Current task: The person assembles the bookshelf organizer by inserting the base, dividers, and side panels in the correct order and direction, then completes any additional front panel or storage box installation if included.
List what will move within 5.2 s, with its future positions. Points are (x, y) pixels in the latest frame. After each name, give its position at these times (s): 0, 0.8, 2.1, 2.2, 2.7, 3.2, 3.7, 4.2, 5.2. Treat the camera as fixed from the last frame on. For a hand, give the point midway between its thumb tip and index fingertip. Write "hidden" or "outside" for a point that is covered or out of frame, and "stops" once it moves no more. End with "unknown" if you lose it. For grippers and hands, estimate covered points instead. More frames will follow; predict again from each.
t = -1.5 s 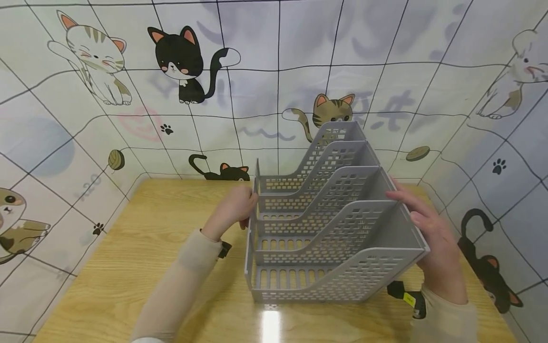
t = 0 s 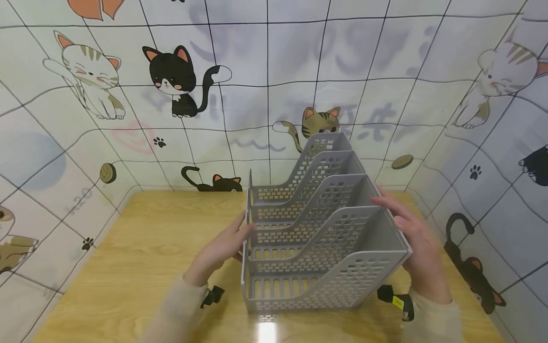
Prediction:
narrow gray front panel: (247, 234) (244, 235) (243, 234) (242, 234) (245, 234) (246, 238) (246, 238) (247, 240) (248, 246)
left hand: (259, 215) (253, 221) (252, 219) (252, 219) (255, 220) (256, 225) (251, 201) (257, 210) (256, 213)

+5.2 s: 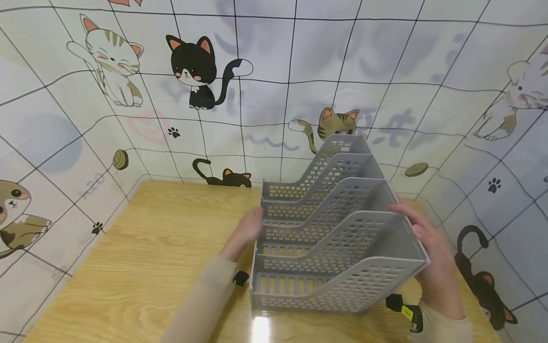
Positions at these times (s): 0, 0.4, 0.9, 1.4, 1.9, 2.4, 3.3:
gray slotted file organizer: (334, 232) (335, 233) (335, 232) (336, 231) (335, 232) (332, 223) (313, 224)
narrow gray front panel: (258, 243) (258, 244) (258, 245) (258, 244) (257, 246) (263, 252) (287, 288)
left hand: (267, 211) (267, 212) (266, 211) (263, 212) (262, 204) (254, 199) (243, 224)
right hand: (405, 215) (405, 216) (405, 214) (408, 212) (410, 234) (430, 213) (396, 209)

